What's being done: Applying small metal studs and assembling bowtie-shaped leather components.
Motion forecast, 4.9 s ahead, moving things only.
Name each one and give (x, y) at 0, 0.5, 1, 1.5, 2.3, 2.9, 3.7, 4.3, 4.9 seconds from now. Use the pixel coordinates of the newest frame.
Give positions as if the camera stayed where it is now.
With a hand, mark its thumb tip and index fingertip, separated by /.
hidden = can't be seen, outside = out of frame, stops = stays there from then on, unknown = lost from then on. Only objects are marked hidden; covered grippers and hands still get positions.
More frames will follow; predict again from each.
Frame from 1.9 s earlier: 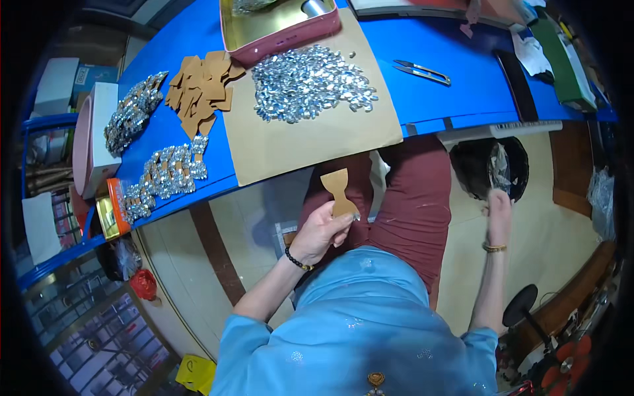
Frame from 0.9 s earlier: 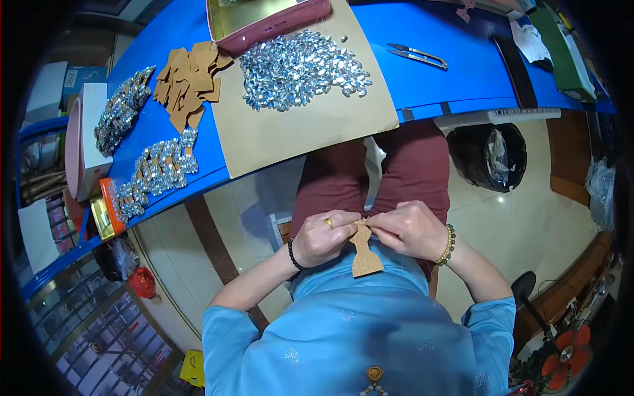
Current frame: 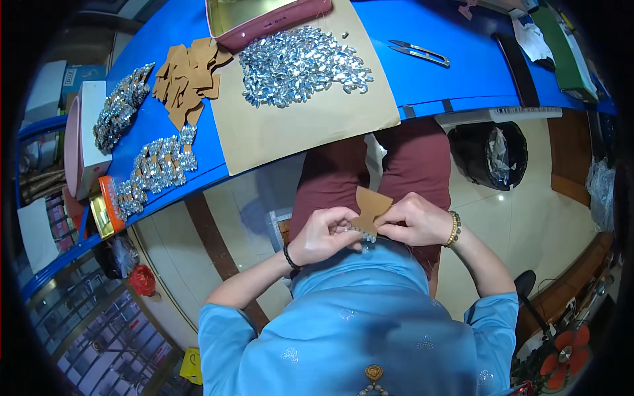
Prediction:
tan bowtie leather piece with studded edge: (369, 213) (369, 206) (366, 204) (355, 191) (240, 164) (328, 173) (344, 183) (367, 227) (362, 200)
sewing needle with clear thread: hidden hidden hidden hidden (519, 220) (347, 194) hidden hidden (361, 184)
left hand: (359, 236)/(363, 227) (357, 232)/(369, 230) (355, 228)/(366, 226) (361, 215)/(359, 209) (245, 178)/(243, 177) (339, 195)/(331, 186) (344, 204)/(341, 199) (341, 214)/(353, 206) (351, 209)/(349, 201)
right hand: (385, 230)/(382, 225) (377, 234)/(375, 236) (382, 232)/(380, 231) (386, 212)/(385, 205) (521, 209)/(519, 211) (354, 200)/(354, 195) (356, 196)/(355, 188) (381, 195)/(380, 188) (381, 179)/(379, 189)

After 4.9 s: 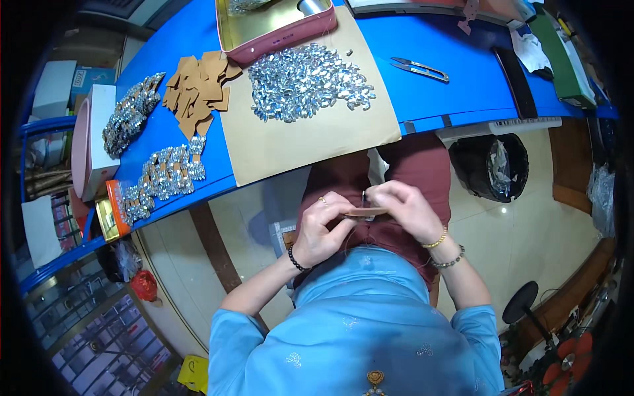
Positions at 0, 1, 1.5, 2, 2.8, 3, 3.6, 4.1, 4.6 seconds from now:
tan bowtie leather piece with studded edge: (365, 212) (341, 202) (370, 259) (369, 261) (374, 232) (373, 225) (361, 205) (261, 176) (329, 186)
sewing needle with clear thread: (364, 197) hidden hidden hidden hidden hidden hidden (502, 205) (365, 214)
left hand: (354, 221)/(352, 213) (332, 216)/(332, 212) (350, 247)/(354, 240) (351, 245)/(356, 240) (357, 250)/(366, 254) (355, 246)/(365, 250) (361, 227)/(363, 226) (272, 192)/(270, 189) (332, 208)/(330, 205)
right hand: (383, 192)/(381, 202) (513, 185)/(510, 188) (379, 244)/(375, 237) (379, 247)/(371, 240) (378, 252)/(379, 254) (376, 246)/(377, 250) (386, 228)/(380, 209) (519, 200)/(514, 206) (373, 218)/(374, 216)

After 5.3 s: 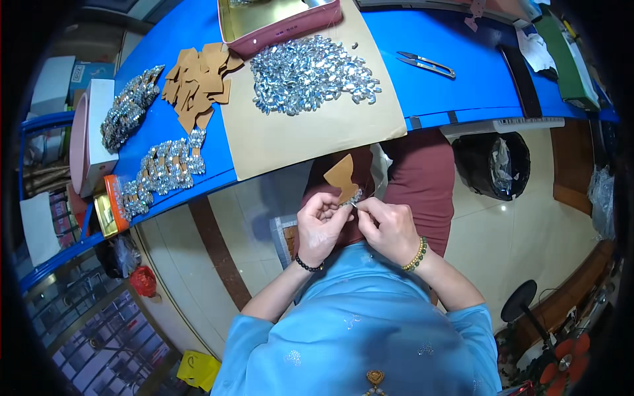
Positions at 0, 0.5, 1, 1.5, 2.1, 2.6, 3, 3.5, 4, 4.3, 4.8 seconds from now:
tan bowtie leather piece with studded edge: (345, 182) (348, 184) (351, 187) (354, 189) (376, 232) (359, 205) (331, 188) (375, 213) (369, 210) (371, 224) (369, 222)
sewing needle with clear thread: (355, 206) (357, 207) (357, 208) (358, 210) (411, 201) (451, 193) hidden hidden hidden hidden hidden
right hand: (363, 210)/(364, 209) (365, 211)/(368, 211) (366, 214)/(368, 214) (365, 215)/(369, 214) (380, 206)/(382, 203) (481, 165)/(477, 163) (537, 227)/(536, 227) (387, 211)/(384, 203) (401, 200)/(397, 199) (391, 218)/(389, 218) (380, 248)/(370, 240)

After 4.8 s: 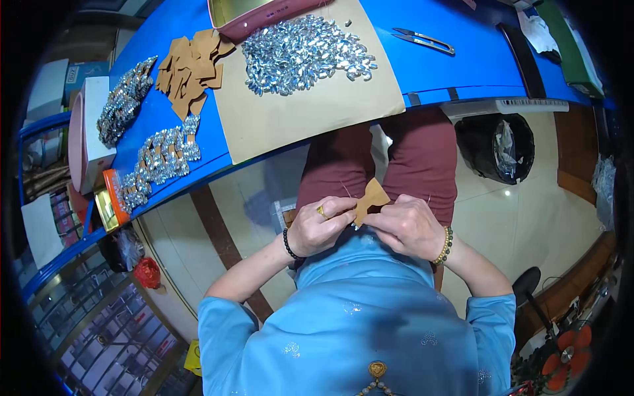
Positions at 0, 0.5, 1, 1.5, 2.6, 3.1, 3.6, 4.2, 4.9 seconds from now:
tan bowtie leather piece with studded edge: (368, 202) (369, 202) (369, 202) (362, 224) (360, 207) (353, 224) (364, 237) (366, 230) (368, 228)
left hand: (348, 216)/(353, 214) (349, 216)/(353, 213) (346, 219)/(354, 213) (351, 226)/(358, 216) (338, 225)/(341, 224) (343, 224)/(347, 216) (348, 214)/(353, 214) (349, 206)/(355, 207) (344, 202)/(352, 202)
right hand: (380, 229)/(370, 221) (379, 229)/(370, 221) (377, 229)/(369, 222) (373, 223)/(370, 220) (366, 236)/(359, 229) (367, 228)/(363, 222) (362, 218)/(361, 218) (364, 209)/(366, 208) (364, 212)/(362, 206)

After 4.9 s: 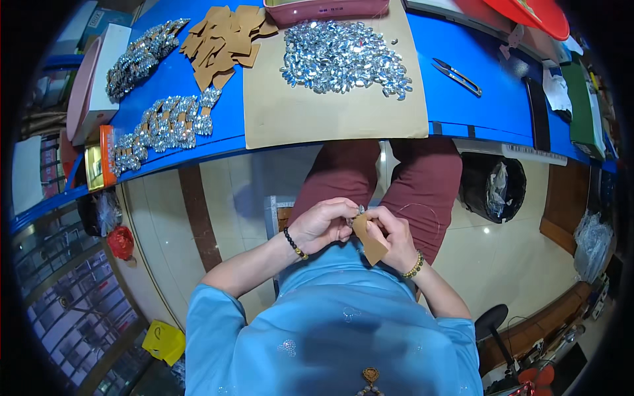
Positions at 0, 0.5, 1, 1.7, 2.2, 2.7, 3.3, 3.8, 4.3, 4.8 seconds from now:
tan bowtie leather piece with studded edge: (369, 239) (371, 238) (370, 240) (370, 238) (370, 239) (367, 234) (313, 181) (327, 203) (351, 215) (353, 213)
sewing needle with clear thread: (368, 214) (368, 213) (369, 213) (368, 210) (368, 211) (405, 219) (445, 228) (423, 202) (356, 201) (358, 200)
left hand: (351, 209)/(358, 211) (358, 211)/(362, 213) (357, 210)/(363, 214) (358, 209)/(363, 212) (357, 209)/(362, 213) (360, 211)/(360, 213) (309, 185)/(309, 180) (311, 183)/(313, 183) (343, 198)/(346, 199) (346, 197)/(348, 198)
right hand: (368, 223)/(367, 217) (375, 219)/(372, 217) (378, 219)/(372, 215) (375, 218)/(369, 213) (378, 216)/(372, 211) (371, 220)/(369, 210) (463, 207)/(460, 212) (422, 204)/(423, 200) (363, 211)/(361, 205) (363, 207)/(363, 202)

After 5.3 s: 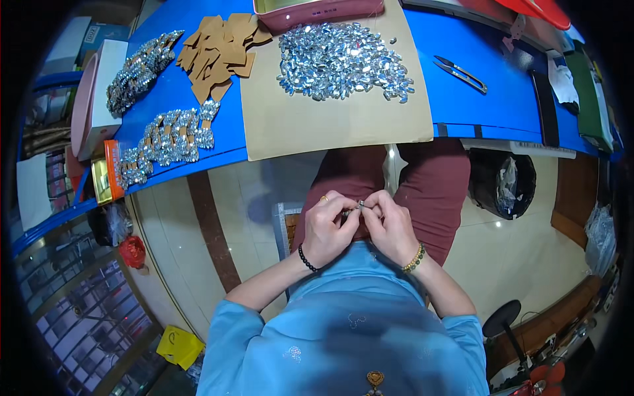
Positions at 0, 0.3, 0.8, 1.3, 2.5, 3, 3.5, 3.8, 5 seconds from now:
tan bowtie leather piece with studded edge: (357, 210) (357, 202) (370, 226) (318, 210) (371, 246) (369, 243) (362, 235) stops
sewing needle with clear thread: (364, 206) (384, 247) (387, 189) (538, 227) hidden hidden (382, 226) stops
left hand: (354, 209)/(353, 206) (349, 200)/(349, 195) (367, 224)/(372, 217) (305, 190)/(308, 190) (372, 236)/(372, 227) (370, 222)/(372, 226) (369, 223)/(367, 214) (373, 224)/(368, 215) (373, 229)/(371, 219)
right hand: (367, 212)/(369, 206) (393, 254)/(391, 243) (389, 184)/(386, 189) (553, 217)/(549, 221) (380, 231)/(381, 229) (383, 229)/(385, 228) (387, 231)/(388, 234) (382, 230)/(382, 229) (383, 233)/(382, 232)

